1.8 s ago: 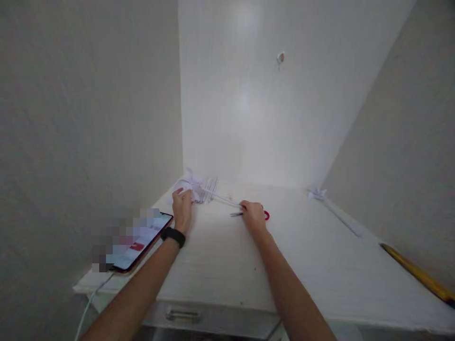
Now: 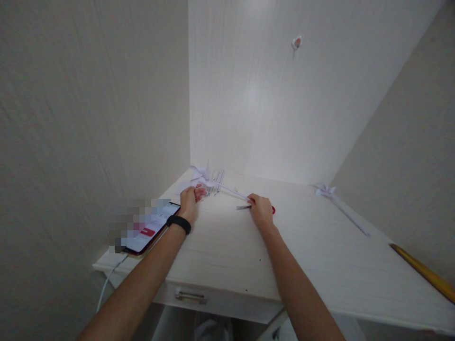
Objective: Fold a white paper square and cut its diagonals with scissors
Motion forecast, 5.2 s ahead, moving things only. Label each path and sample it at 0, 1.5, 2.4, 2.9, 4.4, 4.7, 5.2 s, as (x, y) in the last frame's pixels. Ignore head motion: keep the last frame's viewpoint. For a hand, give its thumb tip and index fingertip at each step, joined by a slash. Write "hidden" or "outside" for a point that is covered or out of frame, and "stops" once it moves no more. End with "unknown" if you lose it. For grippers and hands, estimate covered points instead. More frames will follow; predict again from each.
white paper pinwheel on a stick: (213, 185) (213, 183) (208, 177) (213, 167) (231, 162) (239, 162) (249, 173)
left hand: (196, 188)/(201, 186) (212, 186)/(210, 189) (228, 198)/(229, 196) (226, 194)/(227, 193) (233, 204)/(236, 202) (232, 204)/(233, 202) (218, 195)/(221, 194)
right hand: (251, 200)/(247, 200) (249, 201)/(245, 201) (233, 207)/(231, 209) (230, 209)/(229, 211) (235, 201)/(234, 206) (239, 194)/(235, 199) (270, 187)/(261, 189)

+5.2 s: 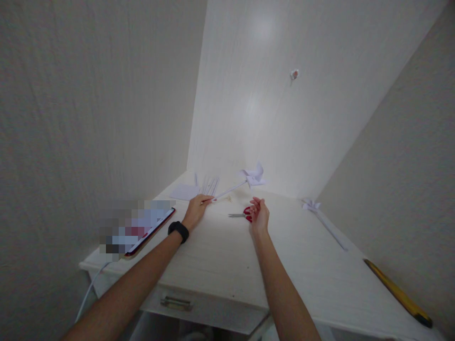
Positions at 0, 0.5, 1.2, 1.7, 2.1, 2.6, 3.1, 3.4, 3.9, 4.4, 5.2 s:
white paper pinwheel on a stick: (243, 182) (243, 195) (243, 200) (243, 202) (244, 204) (242, 191) (245, 196) (245, 195) (243, 183) (257, 191) (250, 170)
left hand: (212, 200)/(215, 200) (208, 204)/(213, 204) (206, 204)/(211, 204) (207, 205)/(211, 206) (207, 205)/(212, 206) (206, 199)/(210, 198) (208, 200)/(212, 200) (208, 201)/(212, 201) (209, 200)/(212, 199) (219, 212)/(224, 210) (221, 215)/(223, 217)
right hand: (262, 198)/(253, 199) (264, 197)/(258, 201) (262, 199)/(262, 199) (261, 199)/(262, 200) (262, 199)/(263, 200) (257, 195)/(251, 197) (252, 196)/(248, 197) (251, 195)/(250, 197) (255, 193)/(245, 196) (230, 206)/(230, 202) (224, 211)/(223, 209)

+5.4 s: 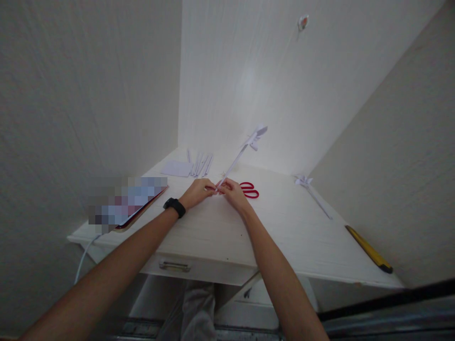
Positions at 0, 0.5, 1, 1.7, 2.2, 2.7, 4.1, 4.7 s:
white paper pinwheel on a stick: (247, 145) (258, 152) (263, 153) (291, 156) (305, 182) (297, 184) stops
left hand: (217, 191)/(218, 193) (218, 189)/(219, 188) (215, 195)/(217, 189) (212, 199)/(215, 194) (211, 196)/(214, 197) (208, 196)/(213, 197) (186, 193)/(193, 196) (189, 194)/(192, 199)
right hand: (218, 187)/(218, 188) (232, 182)/(233, 186) (250, 192)/(246, 193) (304, 196)/(301, 198) (315, 206)/(313, 204) (311, 202)/(307, 202) (214, 193)/(211, 187) (205, 189)/(200, 184)

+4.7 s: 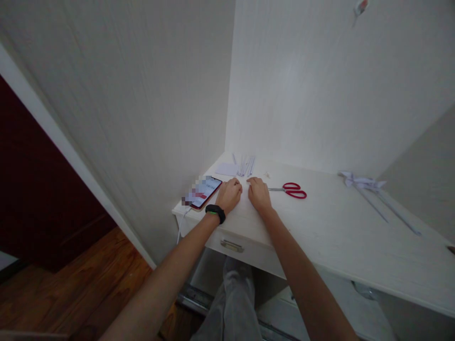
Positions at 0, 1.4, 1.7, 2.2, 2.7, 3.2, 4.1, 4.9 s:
left hand: (239, 190)/(241, 194) (239, 188)/(242, 193) (239, 188)/(242, 193) (238, 188)/(243, 193) (238, 188)/(243, 193) (239, 189)/(242, 192) (237, 188)/(242, 187) (236, 187)/(244, 179)

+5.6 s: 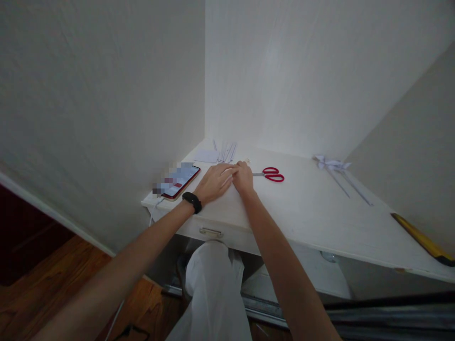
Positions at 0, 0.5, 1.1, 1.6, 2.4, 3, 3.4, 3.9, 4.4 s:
left hand: (232, 180)/(240, 171) (257, 211)/(253, 207) (264, 200)/(257, 196) (264, 201)/(258, 197) (221, 158)/(222, 149) (219, 160)/(221, 162) (217, 159)/(221, 157) stops
right hand: (234, 169)/(231, 172) (224, 173)/(220, 175) (231, 159)/(226, 162) (231, 162)/(226, 165) (237, 164)/(231, 164) (232, 164)/(226, 167) stops

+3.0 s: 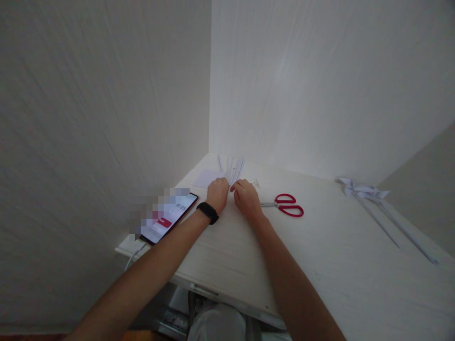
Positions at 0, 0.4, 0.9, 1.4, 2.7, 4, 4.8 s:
white paper square: (208, 178) (208, 178) (208, 178) (204, 179) (241, 181) (254, 177) (263, 178)
left hand: (221, 186)/(224, 186) (219, 184)/(225, 181) (220, 184)/(224, 178) (222, 184)/(224, 180) (241, 180)/(243, 181) (252, 182)/(250, 178) (246, 183)/(244, 185)
right hand: (237, 190)/(230, 192) (236, 190)/(229, 193) (237, 191)/(229, 194) (238, 190)/(231, 192) (250, 174)/(244, 183) (264, 186)/(263, 195) (276, 188)/(276, 186)

